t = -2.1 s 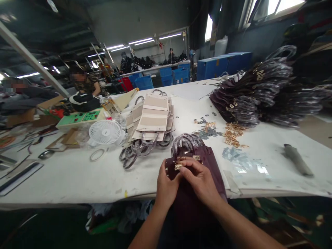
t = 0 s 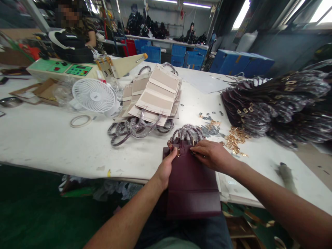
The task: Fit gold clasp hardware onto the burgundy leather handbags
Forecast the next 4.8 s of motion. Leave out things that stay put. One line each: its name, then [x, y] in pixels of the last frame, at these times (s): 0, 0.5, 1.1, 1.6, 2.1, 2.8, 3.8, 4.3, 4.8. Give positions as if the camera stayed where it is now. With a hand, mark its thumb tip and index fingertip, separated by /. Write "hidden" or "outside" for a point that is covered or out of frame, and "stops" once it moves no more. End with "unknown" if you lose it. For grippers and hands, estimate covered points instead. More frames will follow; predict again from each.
burgundy handbag panel with beige lining: [192, 181] [194, 181] [194, 183] [195, 183] [195, 184] [194, 187] hidden [170, 102] [151, 91]
right hand: [196, 154]/[190, 152] [198, 153]/[191, 154] [196, 154]/[192, 154] [196, 153]/[192, 152] [194, 155]/[194, 157] [190, 156]/[191, 158] [248, 233]/[260, 153] [193, 53]/[190, 43] [151, 107]/[153, 104]

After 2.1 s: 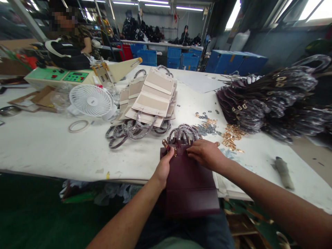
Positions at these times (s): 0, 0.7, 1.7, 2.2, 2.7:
burgundy handbag panel with beige lining: [191, 181] [190, 183] [229, 215] [162, 103] [146, 95]
right hand: [189, 154]/[189, 155] [186, 154]/[187, 156] [223, 215]/[234, 144] [179, 56]/[177, 47] [146, 109]/[148, 106]

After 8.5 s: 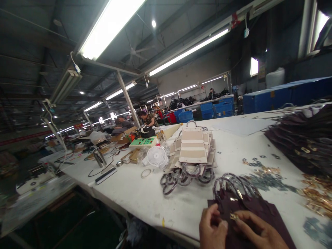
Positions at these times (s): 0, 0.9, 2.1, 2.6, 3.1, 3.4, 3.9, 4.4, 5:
burgundy handbag panel with beige lining: [249, 227] [245, 231] [250, 243] [250, 244] [251, 243] [251, 243] [250, 240] stops
gold twist clasp: [233, 216] [242, 218] [239, 201] [235, 202] [235, 203] [235, 204] [235, 202] [236, 203] hidden
left hand: [227, 221]/[217, 206] [227, 211]/[229, 202] [225, 200]/[230, 200] stops
right hand: [235, 221]/[232, 219] [245, 215]/[240, 219] [243, 205]/[237, 201] [239, 205]/[233, 203] [238, 205]/[234, 202] [238, 205]/[233, 204] [239, 205]/[233, 203] [240, 204]/[235, 203] [236, 204]/[233, 203]

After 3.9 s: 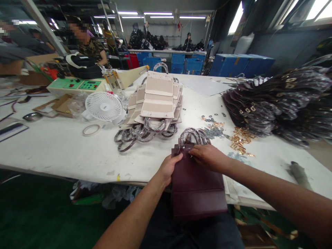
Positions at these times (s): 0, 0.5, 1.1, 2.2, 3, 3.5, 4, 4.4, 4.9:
burgundy handbag panel with beige lining: [198, 182] [197, 182] [196, 183] [195, 183] [195, 182] [195, 183] [195, 183] [196, 189] [189, 171]
left hand: [184, 155]/[187, 154] [183, 156]/[186, 155] [183, 156]/[186, 154] [181, 156]/[184, 155] [181, 157]/[184, 155] [181, 157]/[184, 155] [181, 157]/[184, 154] [180, 158]/[184, 155] [178, 163]/[182, 160]
right hand: [195, 157]/[190, 156] [195, 157]/[190, 156] [192, 157]/[189, 157] [189, 158]/[190, 159] [191, 157]/[189, 159] [191, 156]/[186, 158] [189, 158]/[190, 159] [189, 159]/[188, 164] [192, 164]/[183, 165]

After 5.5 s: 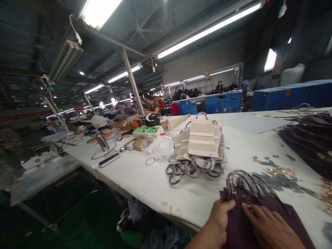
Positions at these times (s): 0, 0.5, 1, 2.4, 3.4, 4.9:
burgundy handbag panel with beige lining: [259, 228] outside outside outside outside outside
gold twist clasp: [250, 208] [257, 200] [279, 201] [281, 204] hidden hidden
small gold strap loop: hidden hidden hidden outside [252, 202] [249, 199]
left hand: [237, 203]/[243, 203] [250, 200]/[250, 195] [265, 193]/[251, 184] [255, 187]/[244, 183] [239, 194]/[242, 199] [244, 197]/[246, 199]
right hand: [260, 224]/[241, 211] [260, 220]/[250, 200] outside outside [255, 205]/[251, 199] [252, 201]/[251, 204]

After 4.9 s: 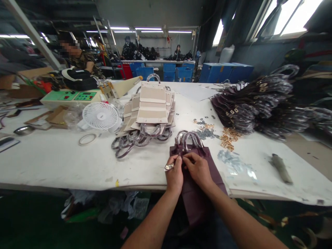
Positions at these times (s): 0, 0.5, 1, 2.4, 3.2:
burgundy handbag panel with beige lining: [197, 187] [199, 181] [203, 181] [193, 183] [195, 182]
small gold strap loop: hidden hidden [225, 141] [196, 158] [205, 155]
left hand: [179, 157]/[180, 157] [177, 152]/[177, 154] [181, 152]/[180, 155] [196, 149]/[200, 150] [200, 148]/[200, 145]
right hand: [184, 158]/[183, 160] [213, 149]/[211, 147] [225, 142]/[224, 145] [198, 161]/[196, 159] [207, 154]/[205, 153]

